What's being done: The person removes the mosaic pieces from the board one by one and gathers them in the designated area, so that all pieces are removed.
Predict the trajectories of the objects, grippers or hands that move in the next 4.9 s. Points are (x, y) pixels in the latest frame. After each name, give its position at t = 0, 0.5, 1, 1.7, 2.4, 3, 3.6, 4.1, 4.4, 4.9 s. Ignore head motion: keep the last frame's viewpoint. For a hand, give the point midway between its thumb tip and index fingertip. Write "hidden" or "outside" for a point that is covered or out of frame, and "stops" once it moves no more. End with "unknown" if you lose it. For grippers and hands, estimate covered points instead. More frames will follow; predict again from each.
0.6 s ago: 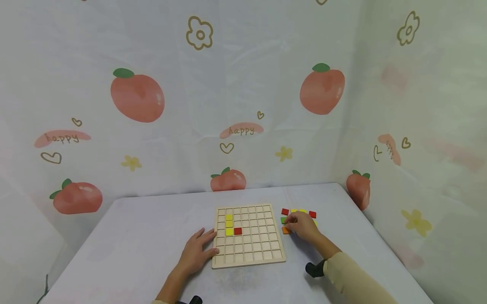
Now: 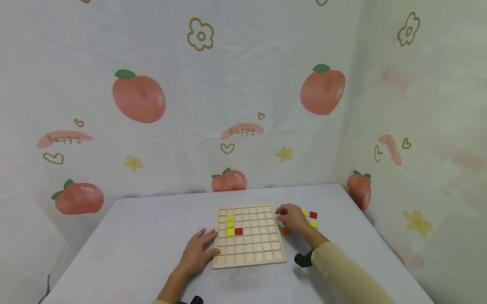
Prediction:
red square tile: (239, 231) (239, 231) (239, 231) (239, 231) (238, 231) (240, 232) (260, 230) (282, 228) (293, 230) (300, 233)
right hand: (275, 217) (262, 219) (248, 223) (236, 233) (237, 231) (237, 231) (258, 230) (280, 228) (291, 228) (299, 232)

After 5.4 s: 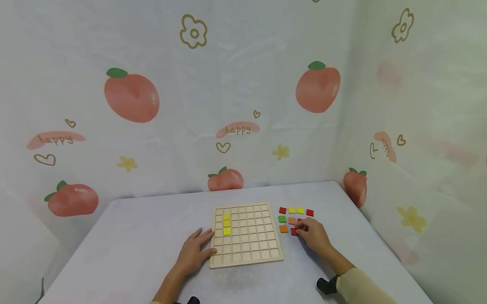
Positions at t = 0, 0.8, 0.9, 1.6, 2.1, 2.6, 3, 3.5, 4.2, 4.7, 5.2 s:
right hand: (294, 232) (283, 223) (280, 222) (257, 218) (245, 217) (234, 217) (225, 218) stops

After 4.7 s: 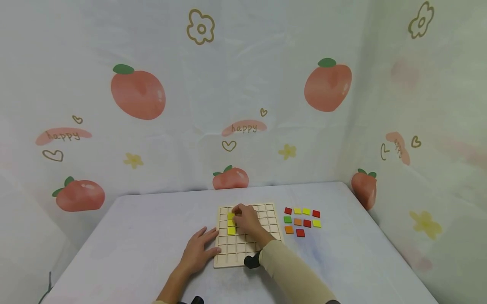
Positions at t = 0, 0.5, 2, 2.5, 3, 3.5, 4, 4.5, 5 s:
yellow square tile: (231, 216) (232, 217) (262, 222) (283, 233) (304, 233) (316, 235) stops
right hand: (230, 215) (230, 217) (260, 224) (282, 232) (303, 233) (315, 234) (315, 234) (311, 233) (311, 228)

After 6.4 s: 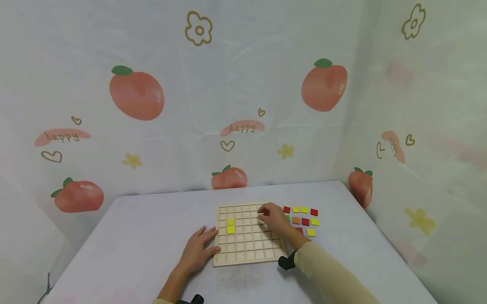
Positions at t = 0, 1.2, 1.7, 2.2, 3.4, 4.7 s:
yellow square tile: (231, 222) (231, 222) (230, 222) (230, 222) (232, 221) (274, 215)
right hand: (256, 216) (226, 224) (226, 225) (227, 222) (229, 222) (272, 215)

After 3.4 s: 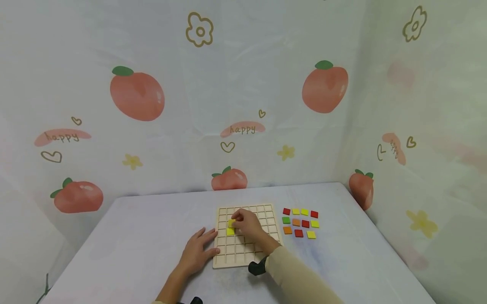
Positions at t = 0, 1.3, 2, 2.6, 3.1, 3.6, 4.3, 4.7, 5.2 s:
yellow square tile: (232, 223) (274, 217) (304, 217) (321, 231) stops
right hand: (229, 223) (272, 217) (304, 217) (320, 230) (321, 232) (318, 224) (299, 217) (285, 215) (266, 211)

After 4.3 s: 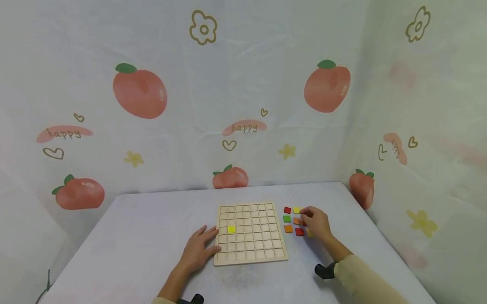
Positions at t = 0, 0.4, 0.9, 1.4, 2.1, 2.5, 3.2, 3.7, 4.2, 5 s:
right hand: (300, 216) (286, 213) (267, 210) (246, 209) (230, 225) (230, 230) stops

